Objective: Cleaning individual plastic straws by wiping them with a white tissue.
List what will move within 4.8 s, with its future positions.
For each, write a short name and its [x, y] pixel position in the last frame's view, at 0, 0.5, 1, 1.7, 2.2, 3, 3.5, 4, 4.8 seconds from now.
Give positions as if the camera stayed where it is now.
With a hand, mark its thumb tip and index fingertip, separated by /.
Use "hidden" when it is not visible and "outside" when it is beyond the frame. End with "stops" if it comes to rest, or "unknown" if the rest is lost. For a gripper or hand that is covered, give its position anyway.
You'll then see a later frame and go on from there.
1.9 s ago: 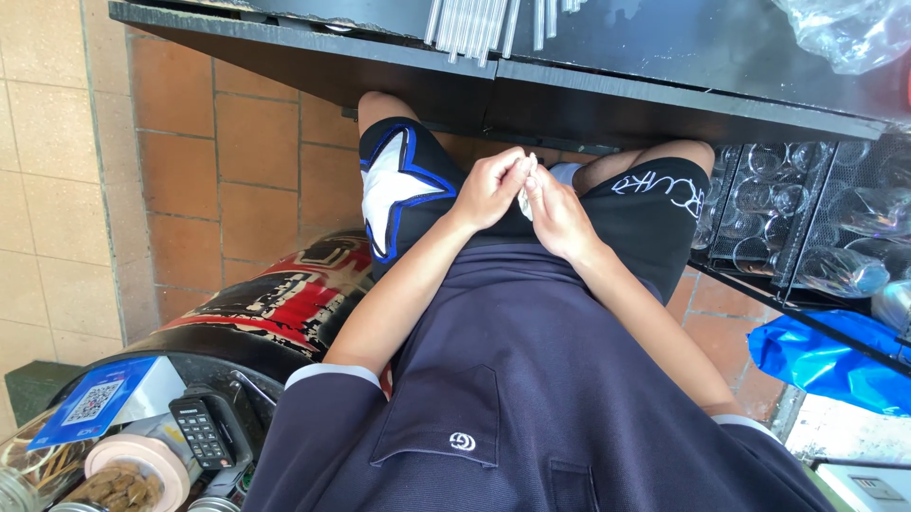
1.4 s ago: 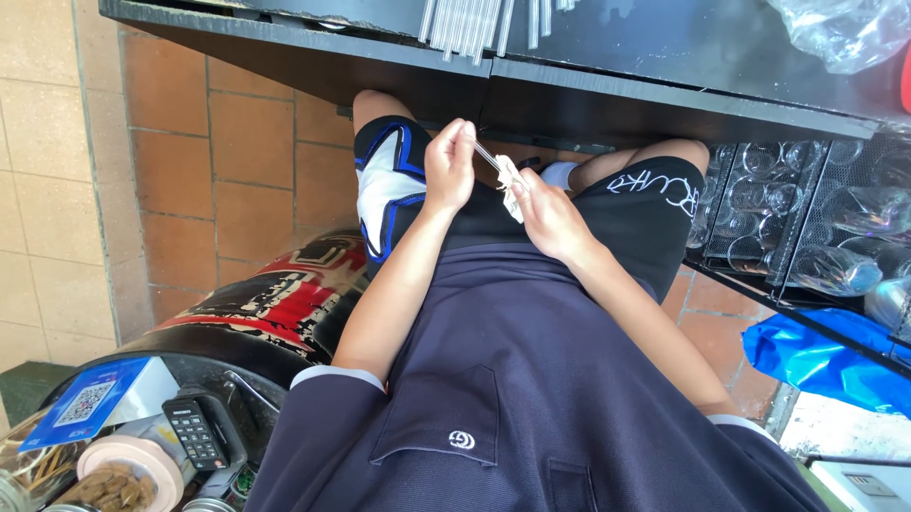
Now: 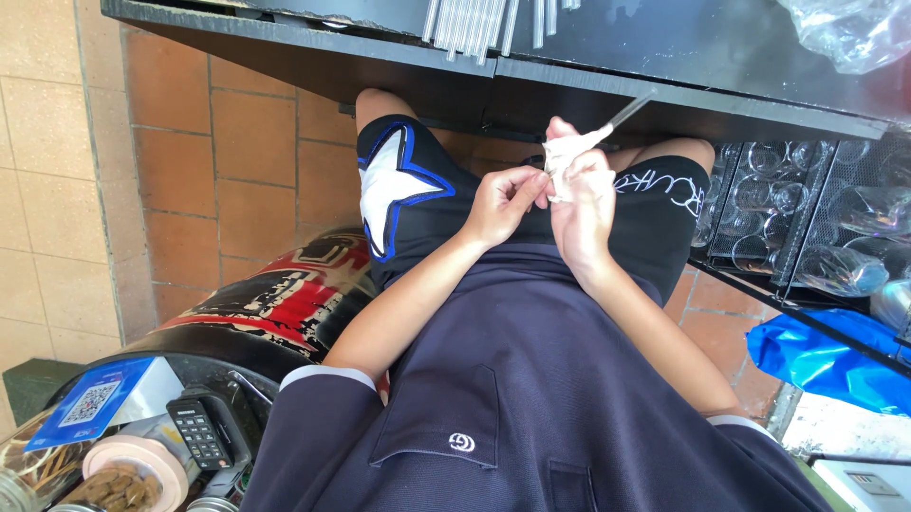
white tissue: [567, 156] [562, 165] [583, 168] [680, 139] [664, 124] [693, 121] [620, 157] [643, 141] [520, 200]
clear plastic straw: [604, 132] [599, 139] [617, 159] [612, 168] [607, 146] [611, 159] [612, 149] [593, 168] [509, 155]
left hand: [542, 179]/[553, 190] [548, 193]/[554, 193] [551, 193]/[560, 182] [552, 197]/[558, 200] [548, 187]/[556, 194] [552, 194]/[558, 202] [553, 188]/[557, 196] [552, 191]/[556, 199] [514, 158]/[525, 152]
right hand: [602, 171]/[575, 155] [578, 171]/[565, 166] [596, 167]/[564, 168] [704, 128]/[650, 137] [687, 138]/[670, 110] [696, 108]/[656, 122] [600, 147]/[588, 149] [643, 128]/[615, 135] [528, 187]/[517, 178]

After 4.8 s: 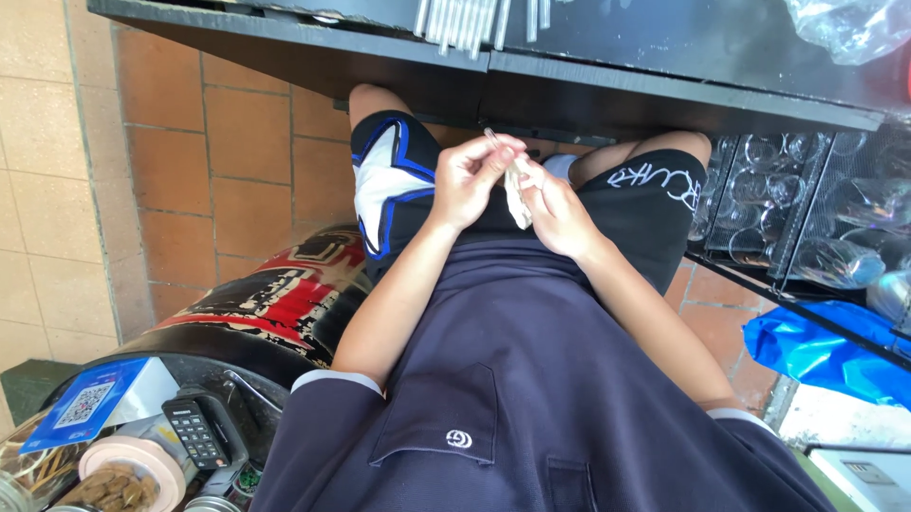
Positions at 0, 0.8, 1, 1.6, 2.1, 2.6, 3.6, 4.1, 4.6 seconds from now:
white tissue: [517, 195] [515, 197] [519, 195] [523, 190] [514, 194] [525, 198] [540, 183] [562, 179] [563, 169]
clear plastic straw: [505, 149] [487, 148] [488, 146] [507, 170] [493, 163] [311, 21] [408, 6] stops
left hand: [510, 152]/[521, 146] [474, 135]/[484, 116] [465, 133]/[475, 106] [509, 167]/[511, 154] [477, 146]/[478, 136] [261, 62]/[264, 51] [385, 5]/outside unknown
right hand: [525, 181]/[513, 173] [518, 189]/[507, 195] [524, 185]/[513, 198] [521, 178]/[507, 204] [515, 188]/[512, 193] [527, 186]/[517, 206] [549, 182]/[529, 185] [556, 172]/[531, 173] [559, 168]/[542, 159]

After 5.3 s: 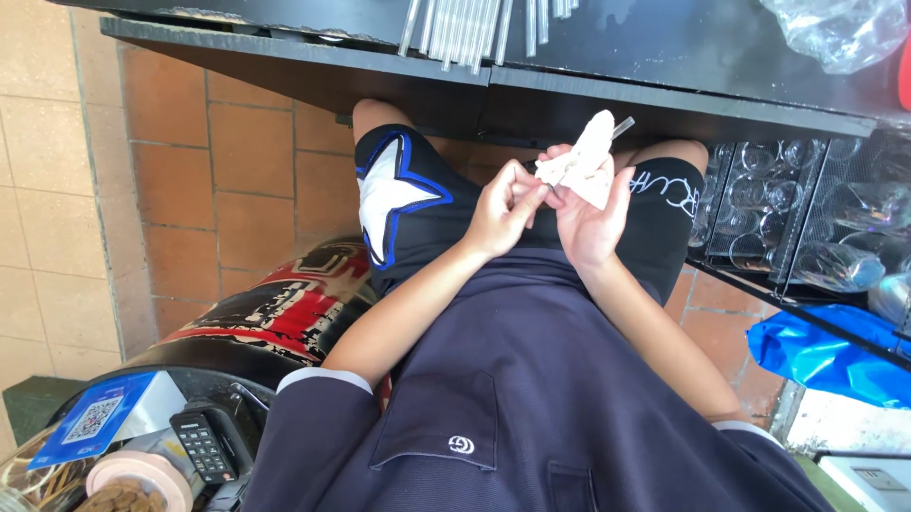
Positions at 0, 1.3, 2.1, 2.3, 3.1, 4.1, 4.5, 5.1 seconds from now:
white tissue: [584, 161] [648, 146] [692, 144] [638, 158] [566, 190] [553, 190] [584, 164] [572, 187]
clear plastic straw: [591, 151] [596, 163] [606, 156] [586, 134] [595, 152] [599, 132] [605, 141] [617, 155]
left hand: [543, 188]/[534, 191] [551, 188]/[552, 182] [542, 188]/[546, 185] [537, 178]/[552, 179] [556, 197]/[552, 200] [550, 192]/[552, 189] [556, 193]/[554, 202] [559, 205]/[560, 207]
right hand: [621, 167]/[579, 142] [662, 125]/[615, 114] [699, 122]/[663, 108] [644, 143]/[641, 135] [574, 158]/[582, 143] [551, 162]/[566, 123] [610, 133]/[595, 103] [598, 165]/[582, 128]

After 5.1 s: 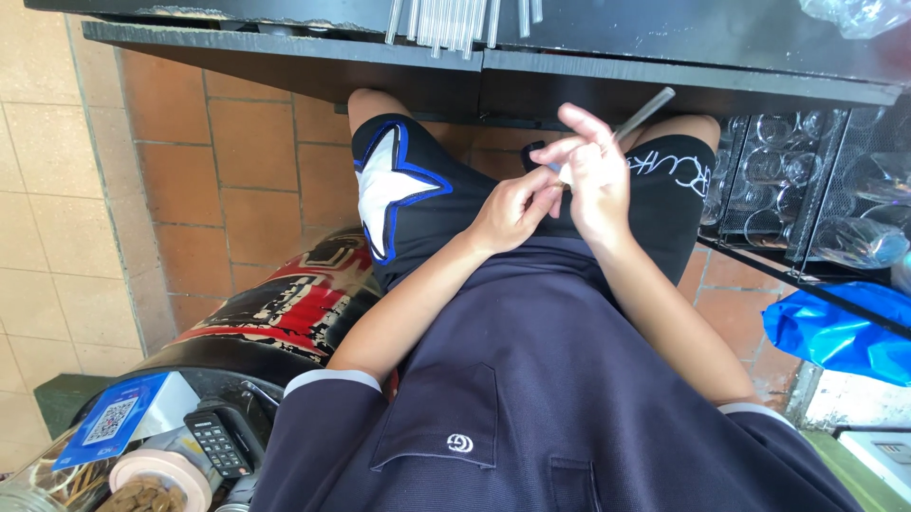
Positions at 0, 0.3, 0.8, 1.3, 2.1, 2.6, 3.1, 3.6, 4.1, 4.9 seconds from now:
white tissue: [568, 174] [574, 163] [665, 132] [608, 148] [596, 164] [589, 168] [590, 167] [593, 169] [593, 172] [627, 153]
clear plastic straw: [615, 137] [608, 133] [601, 160] [600, 140] [581, 162] [576, 165] [575, 165] [578, 166] [586, 158] [587, 161]
left hand: [556, 192]/[558, 194] [551, 187]/[550, 190] [554, 194]/[552, 200] [540, 182]/[539, 190] [508, 509]/[505, 486] outside/[505, 500] [516, 503]/[511, 496] unknown
right hand: [594, 149]/[576, 110] [571, 157]/[538, 138] [681, 109]/[640, 77] [615, 132]/[578, 107] [604, 144]/[564, 128] [599, 146]/[559, 132] [595, 146]/[558, 133] [597, 144]/[560, 131] [595, 150]/[561, 130] [642, 130]/[602, 109]

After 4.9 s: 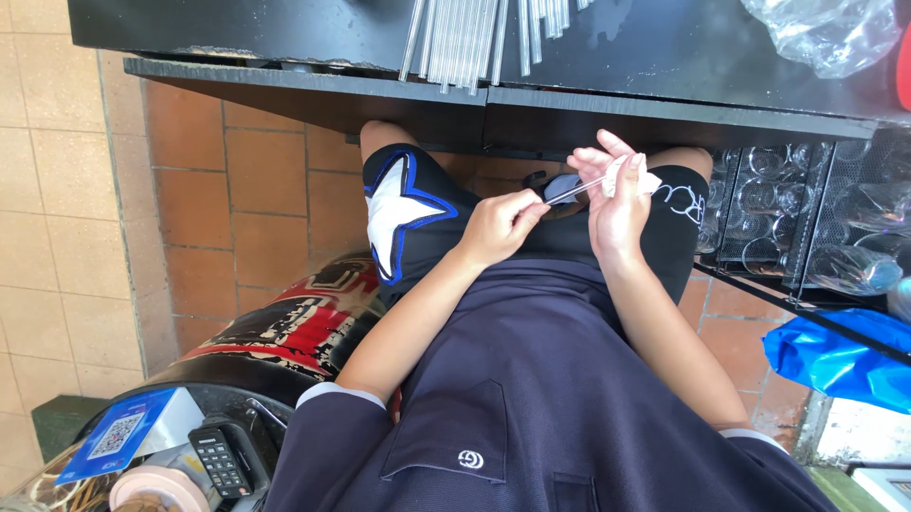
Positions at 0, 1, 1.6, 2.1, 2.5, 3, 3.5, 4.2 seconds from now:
white tissue: [629, 176] [574, 197] [607, 178] [658, 160] [597, 187] [632, 189] hidden hidden
clear plastic straw: [591, 183] [578, 187] [587, 176] [578, 151] [613, 165] [625, 184] [610, 191] [608, 155]
left hand: [546, 208]/[540, 213] [517, 193]/[519, 212] [526, 196]/[521, 219] [511, 190]/[514, 212] [541, 200]/[542, 220] [565, 221]/[553, 233] [561, 219]/[545, 237] [543, 202]/[543, 220]
right hand: [643, 155]/[605, 135] [563, 185]/[535, 163] [614, 160]/[584, 129] [673, 143]/[668, 105] [622, 172]/[585, 135] [645, 165]/[602, 193] [708, 149]/[648, 194] [633, 171]/[569, 148]

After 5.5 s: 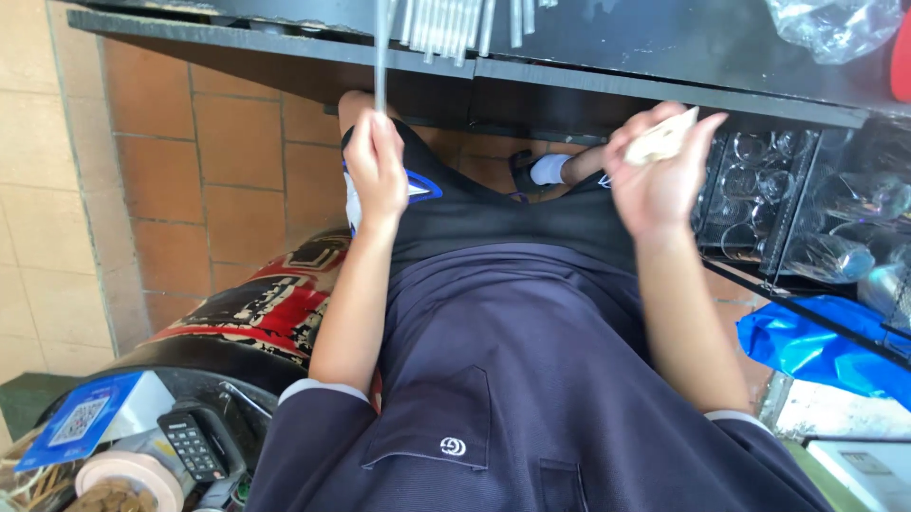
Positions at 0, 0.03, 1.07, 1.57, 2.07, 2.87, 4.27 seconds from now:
white tissue: [659, 138] [647, 144] [547, 184] [537, 181] [546, 162] [523, 179] [513, 193]
clear plastic straw: [382, 57] [375, 52] [380, 3] stops
left hand: [377, 118]/[395, 145] [373, 109]/[389, 137] outside unknown
right hand: [728, 115]/[663, 120] [710, 120]/[647, 128] [556, 176]/[556, 172] [550, 183]/[553, 178] [553, 178]/[557, 180] [504, 230]/[501, 201] [514, 186]/[519, 186]

